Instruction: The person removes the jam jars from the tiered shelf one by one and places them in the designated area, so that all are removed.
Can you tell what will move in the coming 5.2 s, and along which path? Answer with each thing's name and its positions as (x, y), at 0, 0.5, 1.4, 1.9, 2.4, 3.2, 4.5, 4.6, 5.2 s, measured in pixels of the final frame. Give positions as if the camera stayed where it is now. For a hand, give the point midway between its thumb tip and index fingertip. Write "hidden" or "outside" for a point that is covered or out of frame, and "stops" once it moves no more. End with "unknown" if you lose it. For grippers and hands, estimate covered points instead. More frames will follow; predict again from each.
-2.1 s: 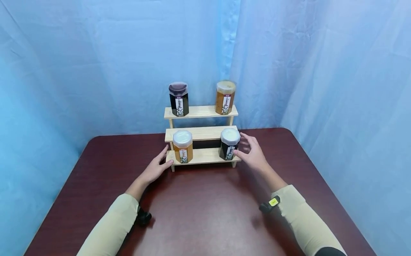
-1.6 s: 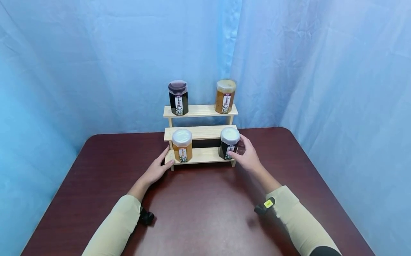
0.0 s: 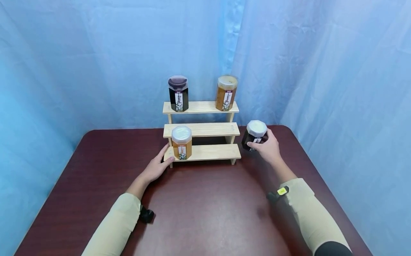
dark jam jar with white lid: (255, 135) (250, 128) stops
right hand: (257, 135) (254, 128) (253, 127) (252, 127) (264, 118) (238, 132) (198, 139) (195, 140) (188, 140)

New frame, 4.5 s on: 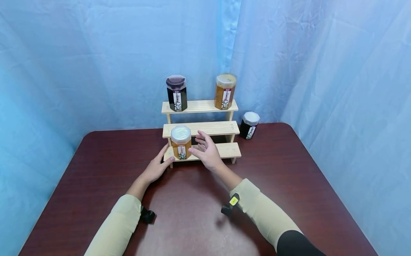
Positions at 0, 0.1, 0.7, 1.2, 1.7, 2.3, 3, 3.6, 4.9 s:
orange jam jar with white lid: (181, 142) (181, 142) (181, 142) (182, 142) (182, 142) (191, 141) (221, 141) (251, 138) (259, 146)
right hand: (198, 139) (195, 140) (187, 140) (184, 139) (185, 139) (193, 138) (223, 138) (254, 135) (263, 144)

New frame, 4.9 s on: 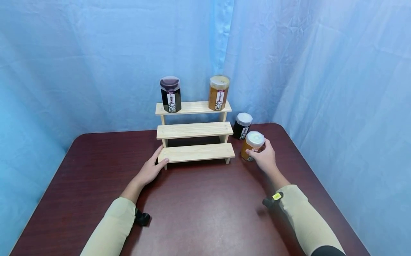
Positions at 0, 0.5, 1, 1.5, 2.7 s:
right hand: (256, 144) (255, 144) (256, 143) (257, 121) (223, 95)

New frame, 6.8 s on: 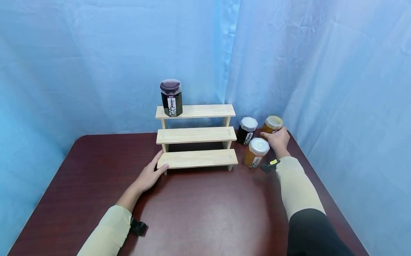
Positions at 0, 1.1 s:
right hand: (272, 131) (251, 88)

